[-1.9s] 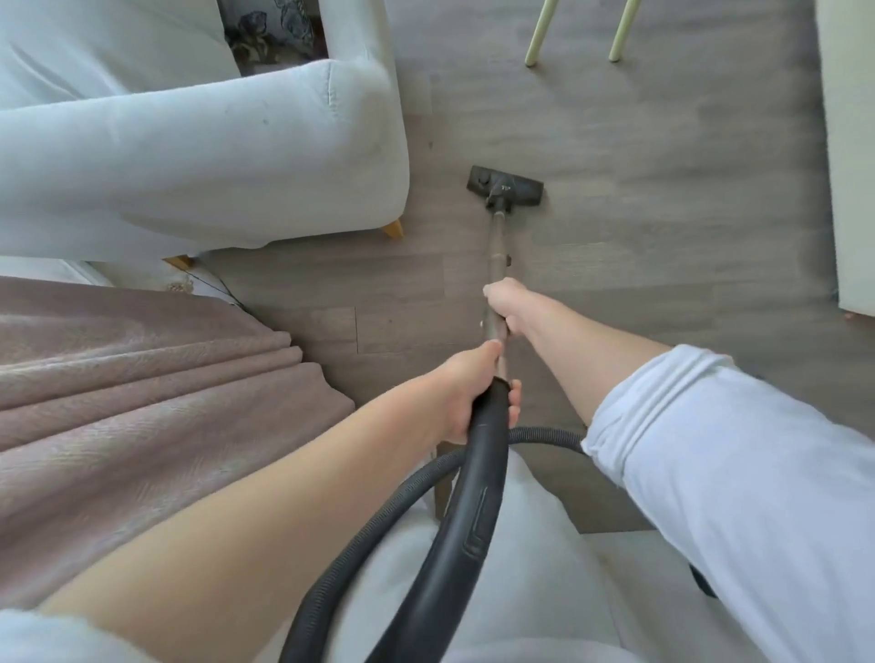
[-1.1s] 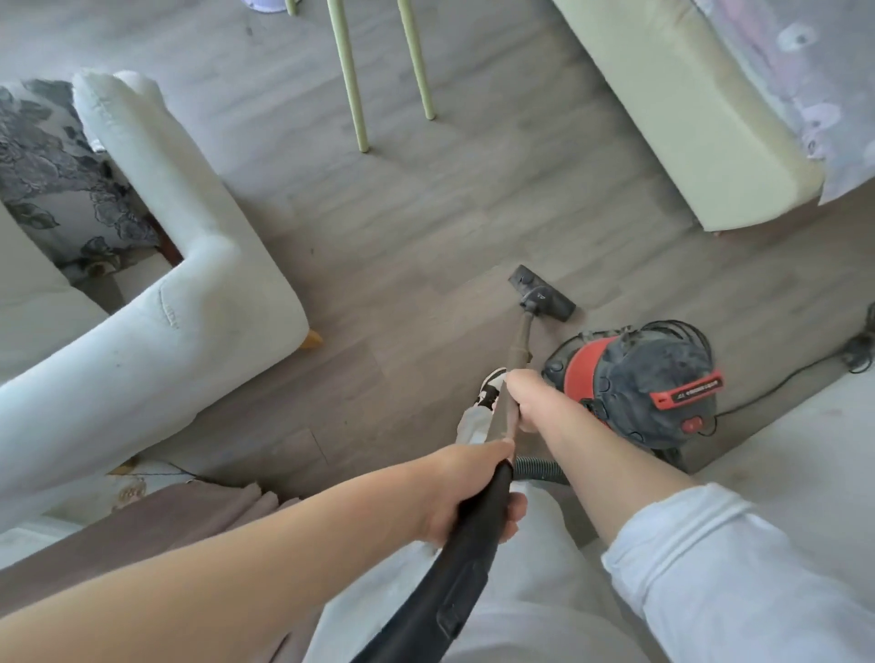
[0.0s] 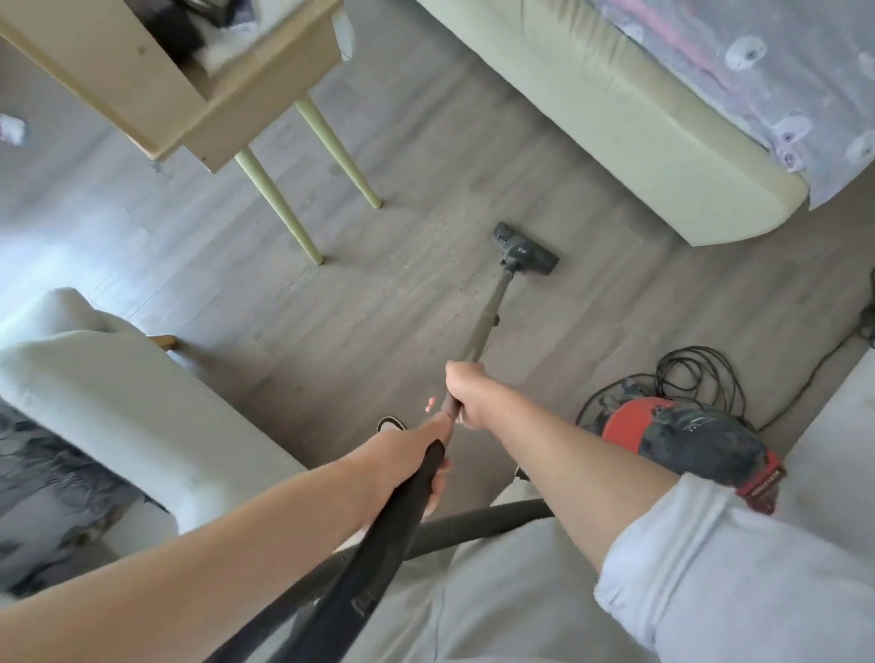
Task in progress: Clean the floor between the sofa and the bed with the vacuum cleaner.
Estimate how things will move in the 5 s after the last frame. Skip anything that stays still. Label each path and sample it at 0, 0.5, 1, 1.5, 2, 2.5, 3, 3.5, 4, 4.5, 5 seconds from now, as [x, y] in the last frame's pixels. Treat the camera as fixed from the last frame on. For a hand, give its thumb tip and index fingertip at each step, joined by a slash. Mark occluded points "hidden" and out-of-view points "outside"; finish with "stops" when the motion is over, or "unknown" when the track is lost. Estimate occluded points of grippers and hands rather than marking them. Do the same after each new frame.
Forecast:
vacuum wand with black hose and floor nozzle: [455, 396] [349, 349] [531, 379] [723, 435] [517, 467] [446, 464] [382, 451] [415, 551] [606, 537] outside outside
left hand: [457, 414]/[447, 454] [347, 357]/[348, 409] [558, 399]/[547, 459] [756, 470]/[745, 502] [533, 503]/[497, 542] [437, 529]/[419, 541] [379, 492]/[373, 526] [436, 620]/outside outside outside outside
right hand: [450, 371]/[450, 373] [354, 337]/[358, 324] [521, 364]/[516, 357] [710, 410]/[699, 408] [508, 438]/[506, 442] [445, 439]/[440, 438] [381, 430]/[391, 420] [398, 516]/[407, 507] [574, 484]/[564, 487] outside outside

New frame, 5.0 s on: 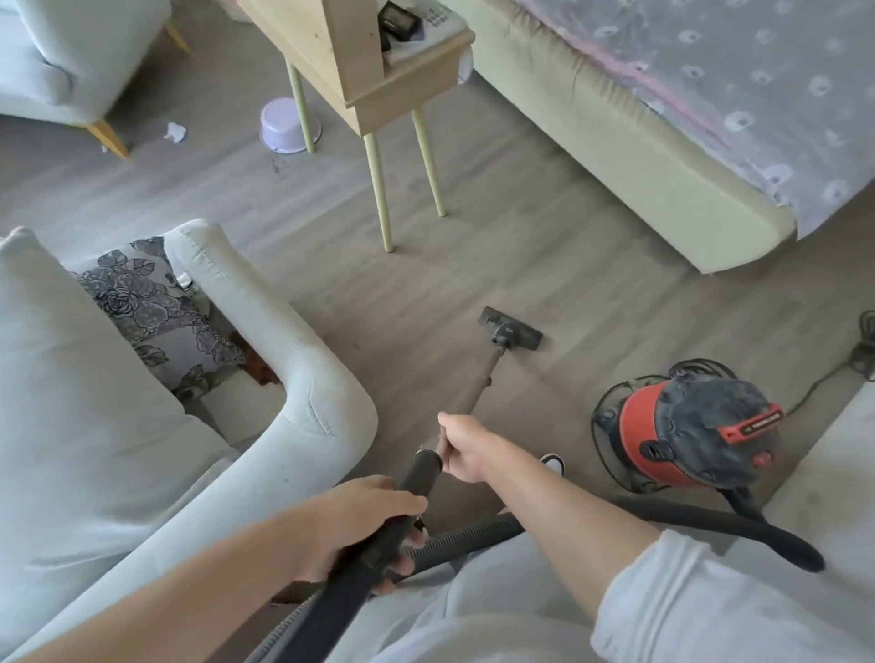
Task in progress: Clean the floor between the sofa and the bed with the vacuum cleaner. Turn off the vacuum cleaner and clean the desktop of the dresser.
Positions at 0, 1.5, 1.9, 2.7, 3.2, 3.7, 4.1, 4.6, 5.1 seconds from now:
vacuum wand with black hose and floor nozzle: [446, 437] [712, 342] [732, 370] [790, 307] [785, 170] [631, 1] outside outside outside
left hand: [422, 510]/[413, 513] [722, 350]/[717, 363] [738, 378]/[738, 390] [809, 300]/[800, 316] [800, 126]/[771, 203] [581, 69]/[564, 49] outside outside outside
right hand: [436, 416]/[433, 428] [802, 443]/[800, 448] [772, 487]/[784, 463] outside/[835, 340] [781, 150]/[788, 142] outside outside outside outside

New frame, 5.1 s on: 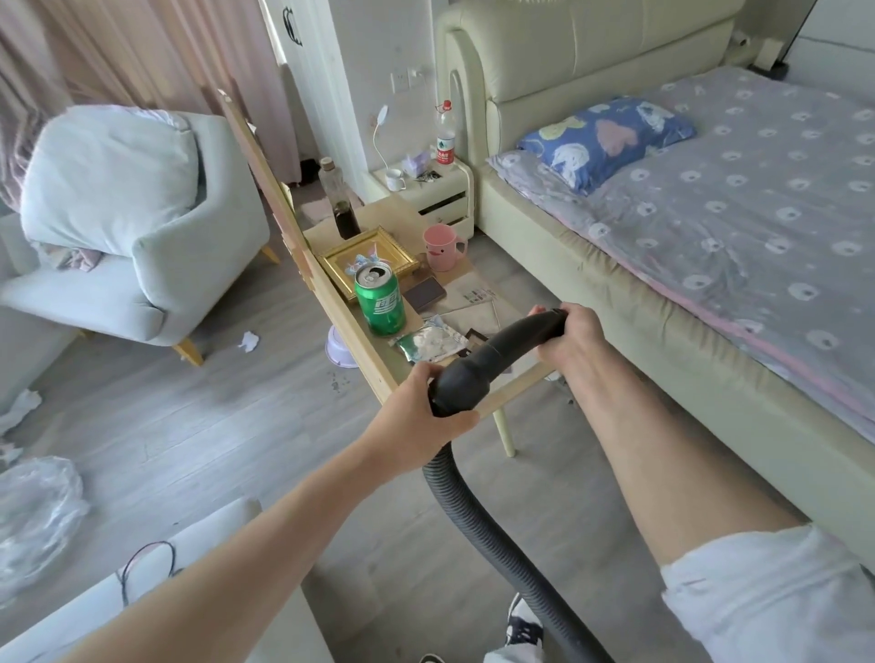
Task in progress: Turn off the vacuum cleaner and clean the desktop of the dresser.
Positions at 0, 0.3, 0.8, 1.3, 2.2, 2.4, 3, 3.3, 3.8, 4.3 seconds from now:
vacuum wand with black hose and floor nozzle: [550, 324] [550, 291] [523, 296] [500, 262] [490, 300] [522, 319] [529, 312] [527, 304] [540, 315] [556, 330]
left hand: [475, 411]/[449, 372] [479, 370]/[452, 341] [475, 379]/[438, 364] [441, 350]/[405, 335] [444, 392]/[406, 339] [459, 388]/[426, 348] [509, 394]/[486, 343] [509, 386]/[475, 334] [496, 399]/[501, 377] [514, 426]/[518, 379]
right hand: [550, 309]/[547, 308] [551, 277]/[550, 280] [520, 287]/[514, 290] [511, 254]/[502, 247] [488, 275]/[479, 294] [519, 291]/[513, 309] [524, 293]/[523, 305] [517, 295]/[520, 300] [511, 312]/[514, 330] [523, 322]/[519, 345]

